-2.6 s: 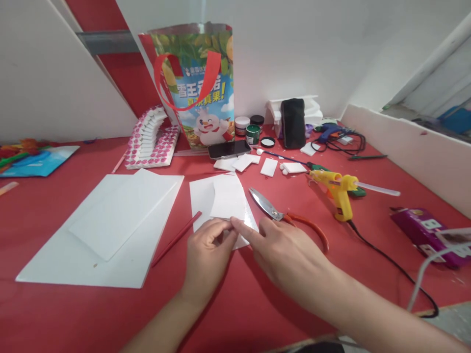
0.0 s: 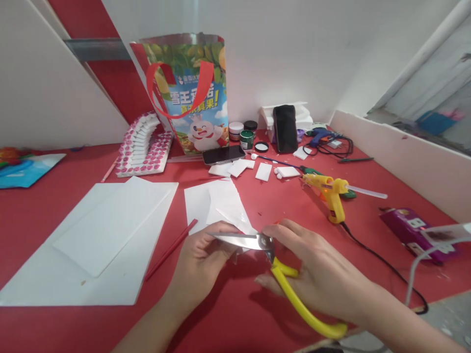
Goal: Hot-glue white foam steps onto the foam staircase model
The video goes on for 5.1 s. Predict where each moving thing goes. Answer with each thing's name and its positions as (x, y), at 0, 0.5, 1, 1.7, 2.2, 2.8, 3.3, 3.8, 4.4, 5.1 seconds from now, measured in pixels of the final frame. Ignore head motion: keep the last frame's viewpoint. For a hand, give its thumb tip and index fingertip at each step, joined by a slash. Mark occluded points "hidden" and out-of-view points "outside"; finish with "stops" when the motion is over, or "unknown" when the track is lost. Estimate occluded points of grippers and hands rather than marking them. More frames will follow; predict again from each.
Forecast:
scissors with yellow and red handles: (271, 250) (271, 252) (273, 253) (283, 209) (277, 206) stops
yellow hot glue gun: (330, 190) (330, 190) (330, 190) (330, 190) (330, 190) (334, 189) (313, 198) (292, 216) (288, 220) (287, 220)
small red stick piece: hidden hidden hidden (244, 242) (228, 239) (232, 231) (227, 223) stops
left hand: (240, 235)/(243, 250) (238, 235)/(243, 251) (242, 237)/(246, 253) (252, 246)/(244, 247) (235, 242)/(231, 244) (237, 236)/(236, 236) (230, 230)/(229, 230) stops
right hand: (260, 274)/(262, 242) (259, 276)/(261, 245) (260, 276)/(263, 245) (285, 220)/(291, 215) (298, 217)/(316, 231) (322, 197)/(329, 207) (304, 213)/(297, 220) (292, 228)/(287, 243) (284, 230)/(285, 247) (283, 230)/(287, 249)

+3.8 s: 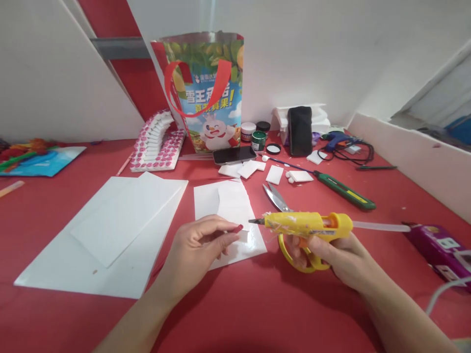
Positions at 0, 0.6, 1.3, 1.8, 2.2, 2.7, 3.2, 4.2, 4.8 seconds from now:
yellow hot glue gun: (309, 227) (304, 232) (303, 231) (303, 231) (302, 231) (301, 232) (336, 199) (341, 207) (341, 207)
small red stick piece: (238, 228) (237, 229) (238, 230) (237, 229) (237, 227) (236, 225) (244, 237) (236, 247) (235, 239)
left hand: (238, 235)/(240, 234) (239, 235)/(240, 234) (238, 236)/(241, 236) (239, 235)/(240, 237) (238, 234)/(236, 235) (238, 232)/(235, 232) (237, 238)/(246, 239) (234, 249)/(239, 231) (236, 243)/(238, 242)
right hand: (307, 240)/(299, 255) (298, 241)/(297, 258) (296, 241)/(298, 261) (297, 242)/(299, 261) (297, 241)/(296, 260) (298, 241)/(293, 260) (324, 206)/(322, 206) unknown

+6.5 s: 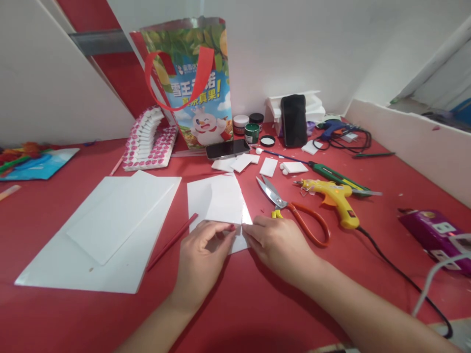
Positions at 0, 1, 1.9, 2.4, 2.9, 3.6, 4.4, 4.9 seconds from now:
right hand: (249, 232)/(251, 241) (249, 231)/(252, 241) (241, 235)/(228, 224) (243, 234)/(229, 223) (243, 234)/(229, 224) (247, 231)/(231, 217) (242, 234)/(229, 223) (244, 235)/(230, 218)

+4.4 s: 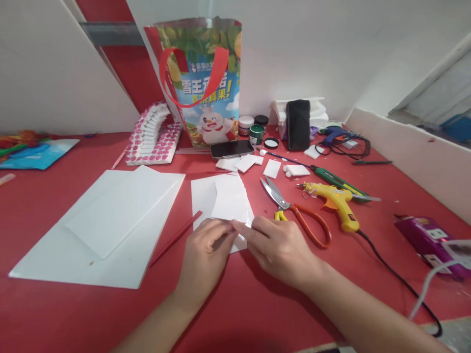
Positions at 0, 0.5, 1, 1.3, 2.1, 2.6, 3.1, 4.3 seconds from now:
yellow hot glue gun: (336, 198) (336, 198) (336, 198) (336, 198) (340, 198) (380, 227) (308, 244) (288, 254)
right hand: (249, 233)/(235, 222) (251, 234)/(237, 216) (264, 222)/(249, 204) (284, 212)/(278, 209) (338, 214)/(350, 218) (351, 250)/(352, 253) (296, 258)/(300, 273) (271, 260)/(288, 295)

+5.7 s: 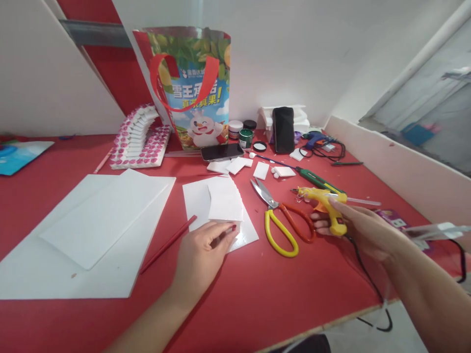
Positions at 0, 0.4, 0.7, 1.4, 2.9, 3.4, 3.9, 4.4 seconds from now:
long red stick: (169, 243) (169, 243) (169, 243) (169, 243) (169, 243) (169, 243) (169, 243) (184, 228)
left hand: (235, 233)/(240, 229) (234, 231)/(239, 230) (231, 231)/(240, 232) (233, 231)/(241, 228) (231, 230)/(241, 231) (235, 231)/(238, 231) (229, 235)/(228, 236) (182, 229)/(179, 223)
right hand: (326, 199)/(314, 214) (301, 227)/(286, 212) (255, 240)/(235, 229) (251, 241)/(239, 235) (251, 241)/(236, 232) (259, 223)/(248, 211) (263, 216)/(255, 207) (259, 228)/(253, 212)

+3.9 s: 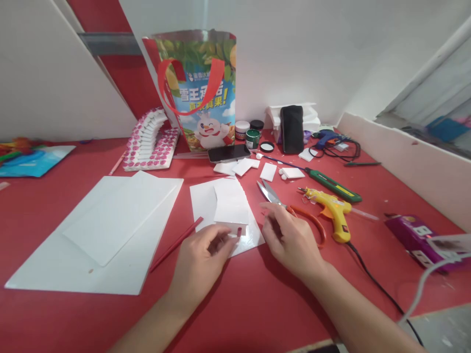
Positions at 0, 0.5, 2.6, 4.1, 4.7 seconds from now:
white foam staircase model on base: (230, 206) (230, 206) (217, 230) (293, 181) (228, 234)
small red stick piece: (239, 232) (239, 232) (239, 193) (303, 127) (214, 191)
long red stick: (177, 244) (190, 230) (159, 215) hidden hidden
left hand: (233, 238)/(232, 239) (188, 230)/(185, 225) unknown
right hand: (268, 220)/(260, 211) (264, 232)/(258, 215) (280, 201)/(274, 198) (321, 185)/(314, 187) (250, 223)/(252, 210)

